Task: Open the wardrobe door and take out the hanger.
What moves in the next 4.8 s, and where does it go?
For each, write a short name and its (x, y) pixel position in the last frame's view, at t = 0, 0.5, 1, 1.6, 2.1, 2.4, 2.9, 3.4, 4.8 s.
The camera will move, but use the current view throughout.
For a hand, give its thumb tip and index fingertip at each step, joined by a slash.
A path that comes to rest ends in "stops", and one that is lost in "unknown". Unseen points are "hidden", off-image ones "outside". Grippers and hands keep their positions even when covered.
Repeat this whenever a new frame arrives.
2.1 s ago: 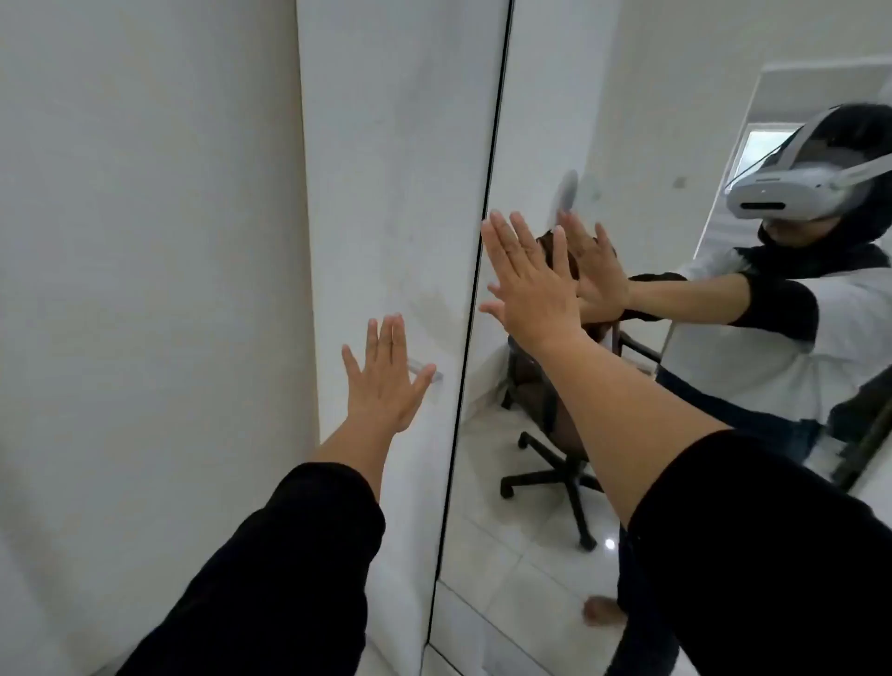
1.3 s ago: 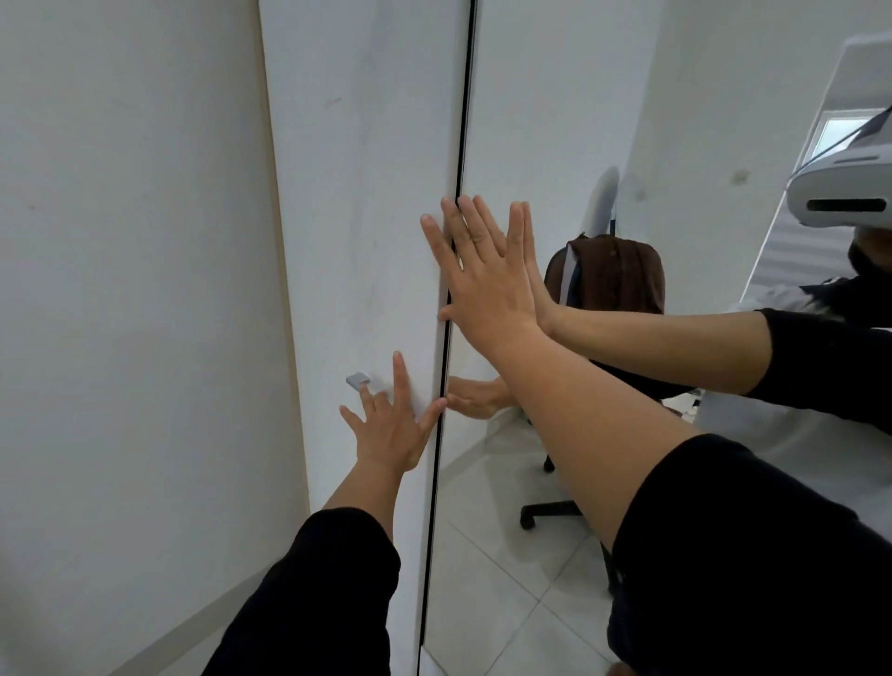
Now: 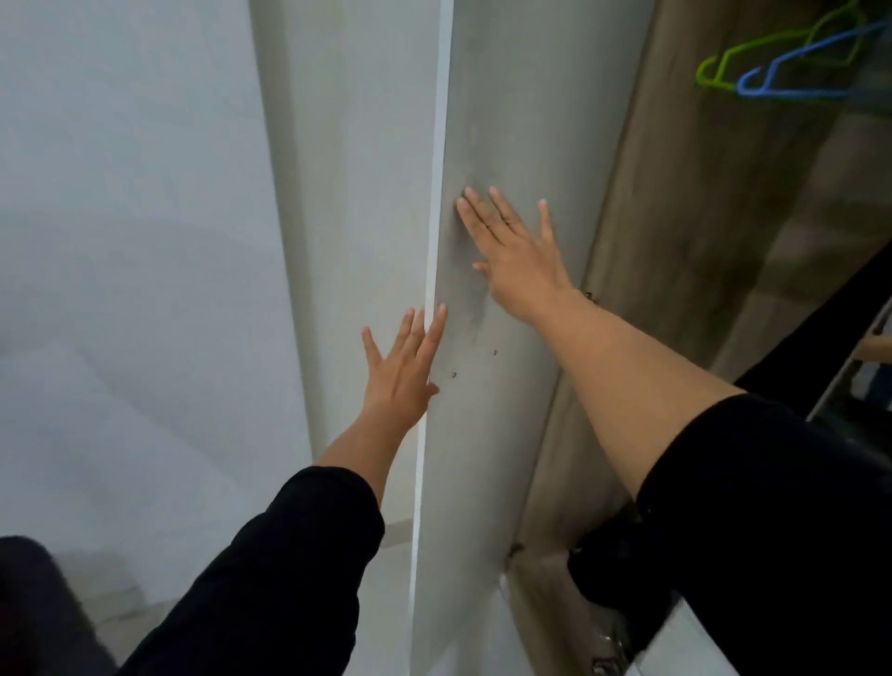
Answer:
white wardrobe door: (509, 293) (487, 250) (485, 231) (461, 192) (564, 86) stops
green plastic hanger: (815, 49) (815, 49) (815, 49) (815, 49) (815, 49) (815, 49) (705, 31) (722, 37) (645, 6)
left hand: (441, 378)/(437, 302) (390, 316)/(371, 241) (385, 288)/(361, 225) (453, 230)/(451, 181) (645, 120)/(651, 58) (712, 75)/(732, 20) (726, 71)/(768, 11) (757, 73)/(764, 37) (654, 38)/outside
right hand: (479, 254)/(465, 193) (430, 236)/(422, 186) (438, 231)/(432, 191) (521, 176)/(524, 138) (723, 84)/(747, 34) (775, 61)/(794, 13) (768, 51)/(780, 33) (768, 77)/(813, 66) (722, 41)/outside

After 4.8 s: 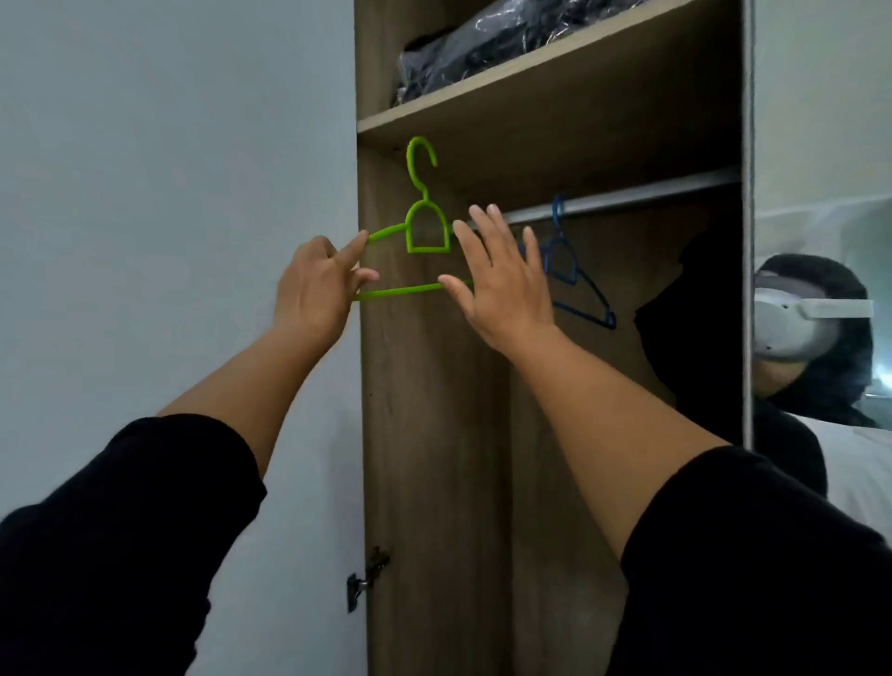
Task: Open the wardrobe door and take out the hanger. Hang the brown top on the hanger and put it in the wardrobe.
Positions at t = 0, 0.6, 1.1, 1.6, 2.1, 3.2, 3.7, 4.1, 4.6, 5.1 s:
left hand: (372, 268)/(365, 232) outside unknown
right hand: (446, 274)/(461, 219) (91, 370)/(163, 247) unknown

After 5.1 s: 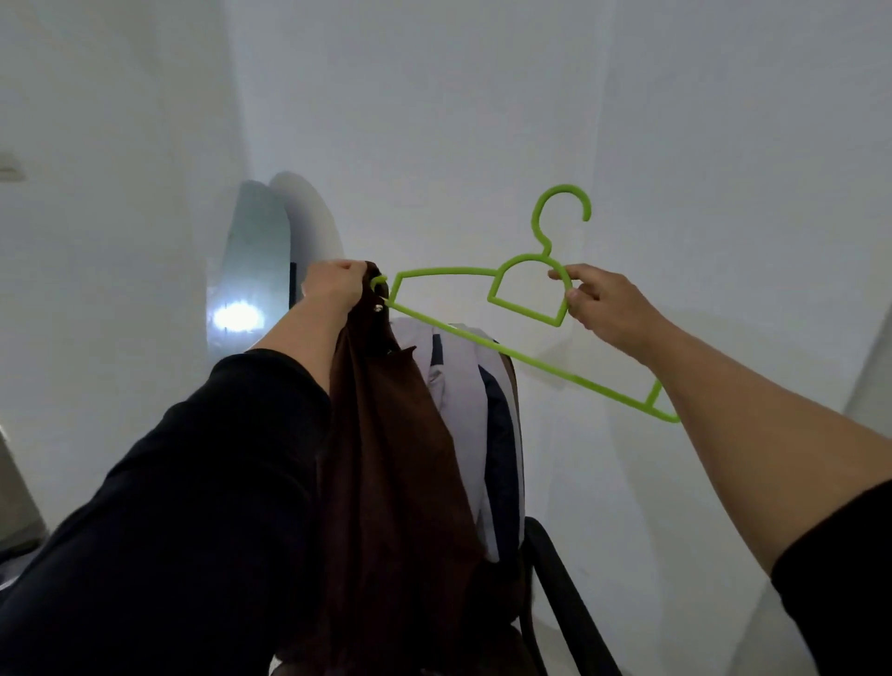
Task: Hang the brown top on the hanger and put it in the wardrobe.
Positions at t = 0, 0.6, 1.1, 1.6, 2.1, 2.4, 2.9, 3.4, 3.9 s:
green plastic hanger: (530, 297) (513, 258) (481, 245) (408, 214) (448, 253) (449, 243) (500, 248) (607, 237) outside
brown long-sleeved top: (390, 488) (450, 453) (431, 444) (397, 415) (442, 455) (477, 457) (494, 461) (562, 471) (797, 531)
left hand: (364, 261)/(365, 267) (513, 159)/(510, 177) (496, 171)/(477, 194) (411, 143)/(396, 157) (470, 182)/(450, 203) (466, 172)/(450, 193) (530, 181)/(504, 195) (587, 222)/(559, 239) outside
right hand: (571, 292)/(548, 277) (533, 252)/(517, 252) (564, 324)/(513, 315) (539, 339)/(530, 348) (493, 273)/(477, 232) (558, 261)/(551, 250) (590, 263)/(581, 265) (733, 236)/(717, 241) outside

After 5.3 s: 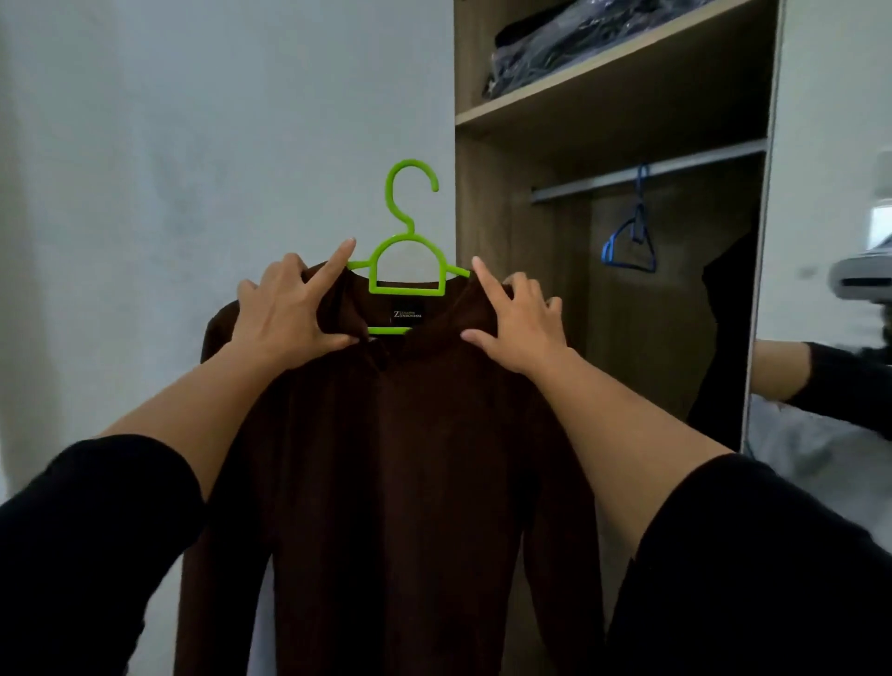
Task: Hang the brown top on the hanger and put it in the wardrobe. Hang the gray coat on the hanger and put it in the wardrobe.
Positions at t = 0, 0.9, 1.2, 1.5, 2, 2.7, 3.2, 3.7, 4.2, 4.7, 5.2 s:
green plastic hanger: (407, 277) (542, 238) (561, 227) (583, 217) (589, 238) (584, 238) (584, 238) (584, 238) hidden hidden hidden
blue plastic hanger: (634, 240) (634, 240) (631, 223) (639, 229) (633, 218) (542, 259) (430, 293) (387, 301) (75, 382) hidden hidden
brown long-sleeved top: (397, 488) (523, 368) (552, 348) (570, 343) (579, 355) (543, 392) (543, 392) (543, 392) hidden hidden hidden
left hand: (361, 336)/(348, 239) (508, 227)/(505, 210) (528, 220)/(533, 201) (552, 210)/(547, 208) (562, 232)/(555, 238) (546, 184)/(556, 198) (444, 189)/(451, 218) (299, 289)/(303, 303) outside unknown
right hand: (462, 328)/(480, 253) (596, 230)/(612, 199) (620, 245)/(628, 231) (627, 254)/(636, 241) (626, 258)/(643, 223) (561, 272)/(578, 238) (480, 292)/(491, 297) (444, 294)/(434, 279) (216, 365)/(173, 318) unknown

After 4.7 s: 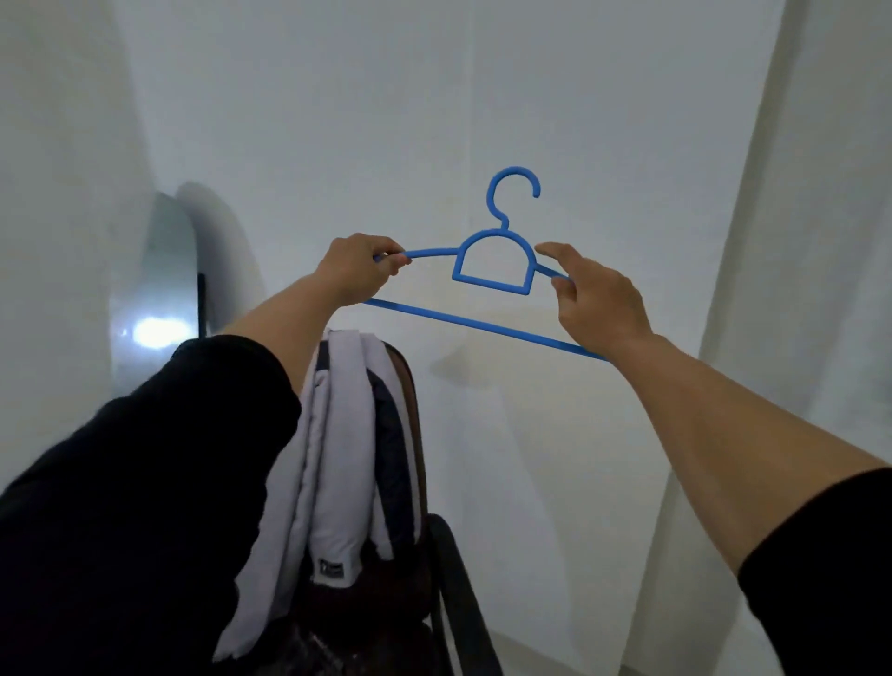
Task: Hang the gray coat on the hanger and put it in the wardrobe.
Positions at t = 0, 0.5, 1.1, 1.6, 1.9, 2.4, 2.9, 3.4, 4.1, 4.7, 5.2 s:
blue plastic hanger: (493, 272) (400, 275) (393, 277) (389, 286) (393, 276) (354, 254) (267, 212) (220, 237) (321, 292) (401, 315) (340, 337)
gray coat with dark stripes: (334, 460) (334, 460) (342, 415) (342, 416) (335, 413) (316, 415) (285, 441) (216, 551) (252, 568) (249, 606) (213, 593)
left hand: (405, 251)/(406, 258) (286, 297)/(272, 265) (359, 328)/(340, 332) (323, 333)/(331, 332) (313, 338)/(296, 329) (241, 314)/(254, 311) (270, 293)/(259, 294) (181, 317)/(199, 321) (243, 314)/(253, 313) (225, 349)/(201, 371) (292, 302)/(270, 330)
right hand: (560, 275)/(541, 243) (442, 284)/(430, 254) (419, 289)/(403, 278) (414, 299)/(399, 289) (420, 291)/(402, 281) (341, 320)/(344, 269) (286, 262)/(280, 276) (249, 300)/(241, 311) (349, 296)/(348, 270) (458, 293)/(442, 300) (395, 314)/(381, 320)

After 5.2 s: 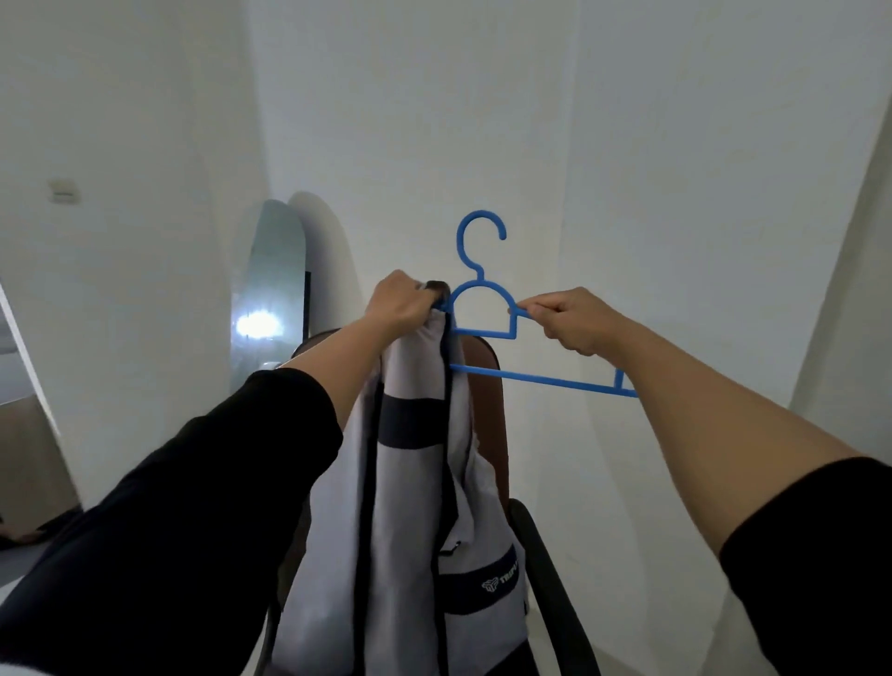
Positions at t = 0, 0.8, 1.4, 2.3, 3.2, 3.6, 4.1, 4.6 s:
blue plastic hanger: (482, 319) (476, 289) (432, 311) (418, 275) (339, 239) (346, 268) (353, 288) (392, 268)
gray coat with dark stripes: (411, 502) (423, 436) (418, 440) (402, 442) (359, 422) (359, 438) (382, 448) (392, 437)
left hand: (436, 291)/(423, 312) (496, 252)/(481, 254) (453, 281)/(448, 270) (424, 231)/(408, 174) (326, 187)/(310, 127) (342, 215)/(340, 160) (344, 235)/(326, 234) (385, 203)/(362, 148)
right hand: (529, 302)/(512, 307) (479, 359)/(477, 354) (502, 329)/(503, 347) (460, 254)/(458, 273) (468, 273)/(451, 266) (438, 342)/(420, 342) (483, 283)/(483, 294) (479, 284)/(501, 304)

